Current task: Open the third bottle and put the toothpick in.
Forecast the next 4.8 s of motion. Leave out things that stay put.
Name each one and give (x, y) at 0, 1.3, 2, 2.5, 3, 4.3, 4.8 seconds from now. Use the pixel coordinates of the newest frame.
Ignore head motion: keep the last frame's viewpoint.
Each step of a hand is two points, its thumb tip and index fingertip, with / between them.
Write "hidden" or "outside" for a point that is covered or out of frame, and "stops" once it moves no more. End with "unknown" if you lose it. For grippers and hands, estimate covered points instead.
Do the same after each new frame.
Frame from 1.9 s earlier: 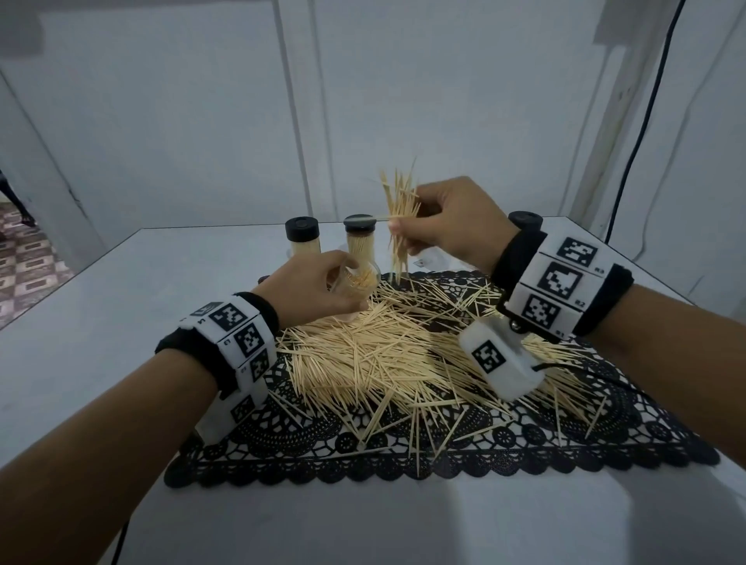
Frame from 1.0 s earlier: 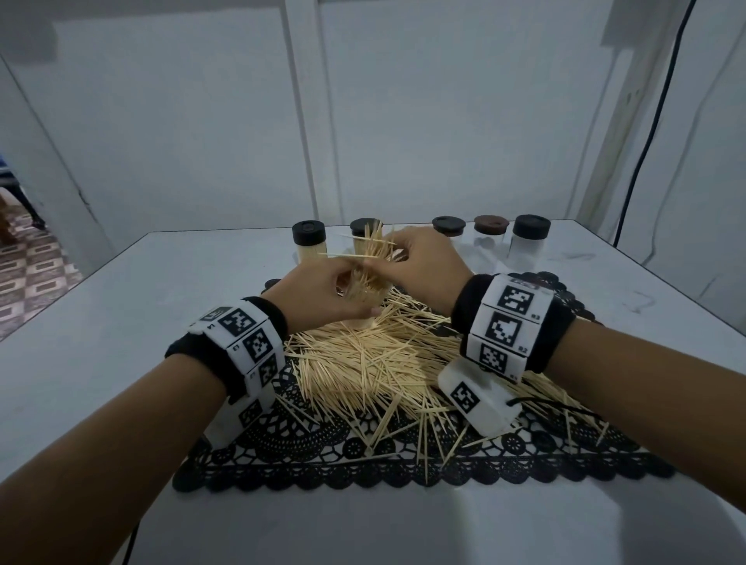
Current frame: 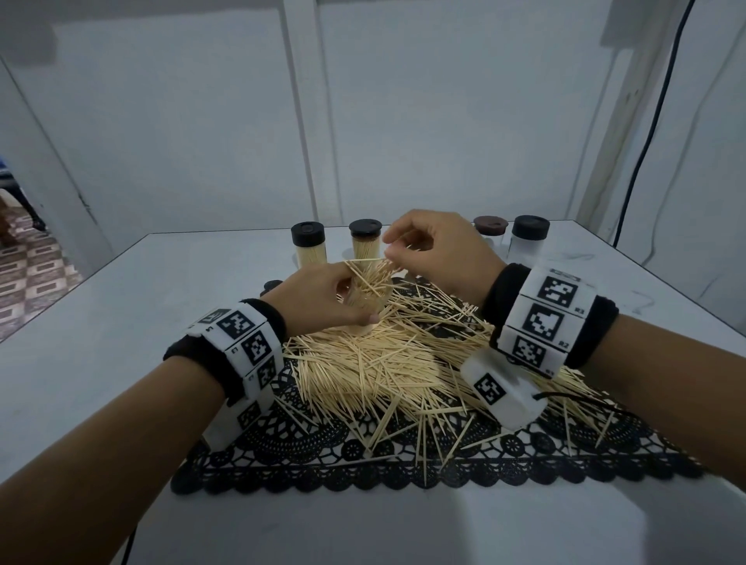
left hand: (381, 315)/(375, 292) (387, 308)/(381, 268) (387, 310)/(373, 277) (386, 310)/(378, 276) (377, 305)/(373, 278) (381, 303)/(376, 270) (378, 300)/(369, 265)
right hand: (385, 248)/(382, 243) (373, 263)/(369, 260) (376, 265)/(371, 262) (376, 267)/(368, 269) (351, 298)/(353, 274) (367, 266)/(357, 259) (382, 264)/(374, 267)

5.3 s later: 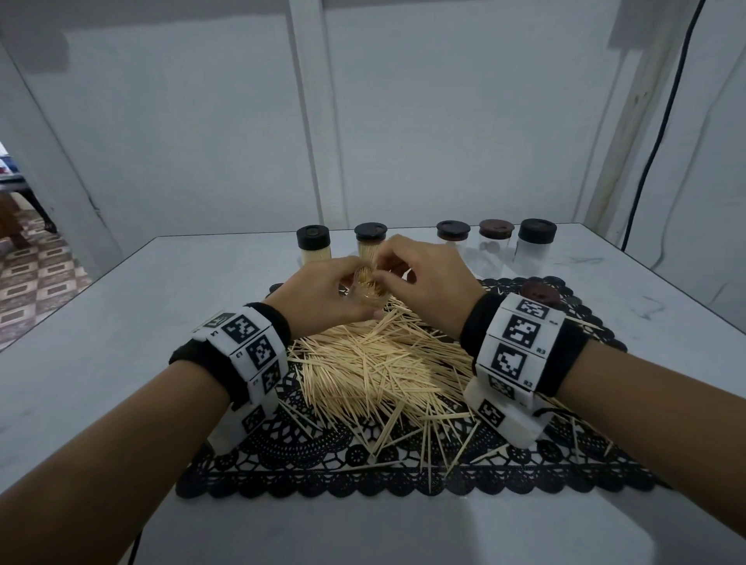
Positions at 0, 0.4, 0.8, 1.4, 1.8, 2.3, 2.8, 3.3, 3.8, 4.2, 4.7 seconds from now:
clear plastic toothpick bottle: (367, 290) (366, 288) (372, 292) (367, 279) (365, 277) (366, 284) (367, 290) (367, 292) (369, 292) (365, 289) (377, 277)
round brown lid: (539, 290) (539, 290) (539, 290) (539, 290) (539, 290) (539, 290) (539, 290) (539, 289) (415, 264) (373, 266) (379, 243)
left hand: (388, 312)/(381, 274) (389, 311)/(377, 275) (389, 317)/(382, 287) (384, 295)/(376, 256) (381, 291)/(374, 249) (387, 298)/(378, 267) (385, 301)/(373, 261) (386, 303)/(373, 262) (388, 308)/(378, 267) (385, 307)/(379, 276) (400, 284)/(394, 246)
right hand: (375, 269)/(374, 265) (379, 263)/(365, 257) (372, 272)/(376, 263) (396, 263)/(369, 255) (398, 271)/(367, 260) (381, 265)/(360, 255) (517, 247)/(512, 243) (550, 308)/(521, 283) (409, 282)/(402, 246) (363, 292)/(362, 249) (378, 240)/(373, 273)

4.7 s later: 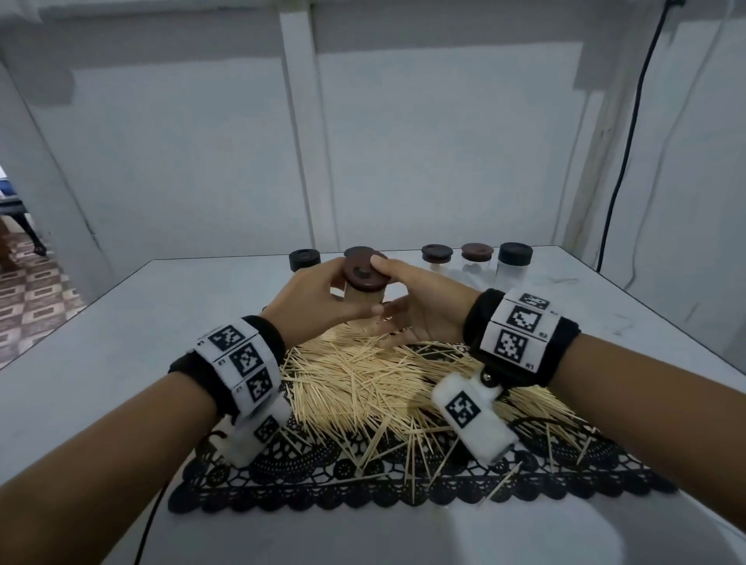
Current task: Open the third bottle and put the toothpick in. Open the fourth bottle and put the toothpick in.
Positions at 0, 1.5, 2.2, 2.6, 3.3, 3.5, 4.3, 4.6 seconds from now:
clear plastic toothpick bottle: (364, 298) (402, 266) (401, 279) stops
round brown lid: (365, 267) (407, 237) (406, 251) stops
clear plastic toothpick bottle: (437, 268) (433, 275) (435, 264) (435, 233) (396, 255) (385, 256) (261, 276) (146, 282)
round black lid: (437, 252) (430, 250) (437, 237) (440, 204) (507, 271) (523, 287) hidden hidden
left hand: (385, 305)/(379, 269) (417, 250)/(394, 236) (419, 263)/(397, 237) (455, 256)/(426, 221) (424, 276)/(404, 264) (414, 275)/(392, 259) (294, 282)/(275, 270) (196, 286)/(173, 276)
right hand: (364, 264)/(360, 294) (423, 253)/(420, 237) (422, 243)/(426, 230) (418, 199)/(441, 209) (480, 257)/(504, 245) (515, 291)/(540, 288) (363, 263)/(373, 272) (240, 286)/(242, 287)

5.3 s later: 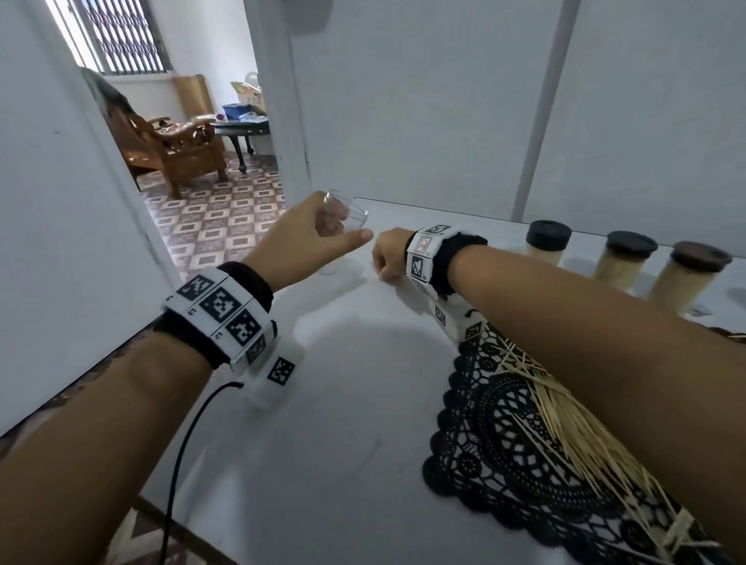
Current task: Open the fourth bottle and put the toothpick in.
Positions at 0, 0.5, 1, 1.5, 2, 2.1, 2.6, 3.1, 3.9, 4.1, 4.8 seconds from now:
clear plastic toothpick bottle: (340, 218) (401, 212) (662, 259) outside (675, 326) (664, 321) (669, 311) (686, 333) (676, 327) (673, 329) (679, 335)
a few toothpicks: (382, 275) (447, 241) outside outside hidden hidden hidden hidden hidden hidden hidden
single toothpick: hidden hidden hidden hidden hidden hidden hidden (712, 324) outside outside hidden
left hand: (369, 229)/(348, 215) (437, 222)/(410, 210) (718, 295)/(673, 260) outside (735, 371)/(683, 325) (709, 356)/(678, 311) (705, 354)/(694, 297) (719, 377)/(704, 319) (713, 376)/(681, 313) (704, 372)/(670, 318) (713, 383)/(684, 323)
right hand: (384, 279)/(384, 280) (441, 242)/(431, 245) outside outside outside outside/(739, 313) (744, 335)/(745, 335) outside outside outside outside

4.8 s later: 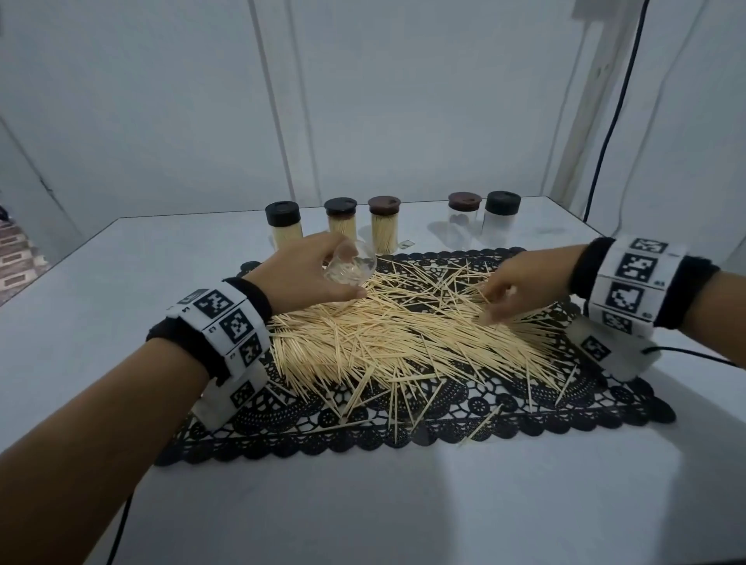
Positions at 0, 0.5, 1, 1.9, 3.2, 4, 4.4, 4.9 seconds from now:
clear plastic toothpick bottle: (350, 264) (349, 264) (350, 266) (351, 265) (350, 283) (349, 270) (350, 258) (348, 262)
bunch of toothpicks: hidden hidden (461, 310) (422, 241) (358, 235) (347, 264) (350, 262) (351, 269)
left hand: (369, 291)/(358, 255) (369, 291)/(357, 255) (366, 291)/(360, 252) (370, 291)/(357, 259) (373, 295)/(360, 266) (370, 287)/(364, 252) (365, 281)/(362, 235) (362, 286)/(362, 238)
right hand: (469, 325)/(498, 320) (458, 326)/(470, 304) (452, 313)/(466, 306) (411, 242)/(421, 246) (346, 233)/(355, 236) (366, 248)/(346, 245) (376, 245)/(341, 243) (424, 236)/(416, 242)

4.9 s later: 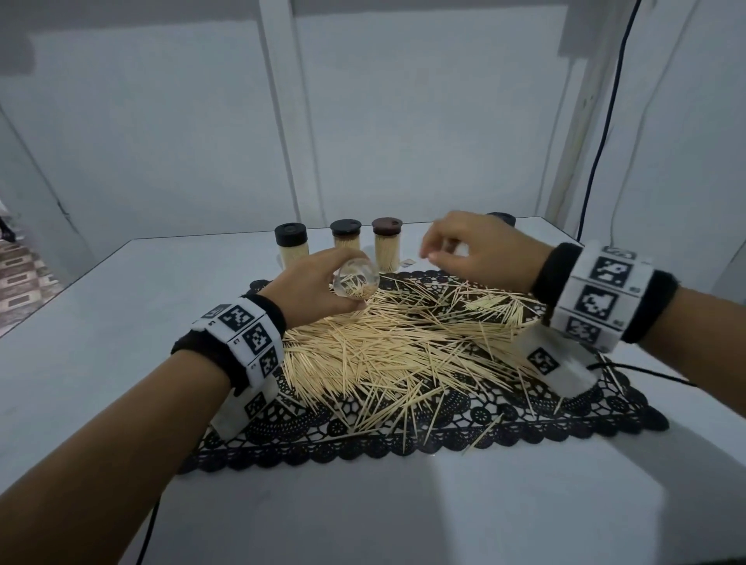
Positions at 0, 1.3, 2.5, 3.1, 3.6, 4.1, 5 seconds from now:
right hand: (426, 255)/(419, 261) (476, 304)/(476, 307) (503, 309)/(494, 320) (527, 327)/(536, 329) (522, 314)/(525, 328) (493, 352)/(515, 335) (599, 405)/(550, 341)

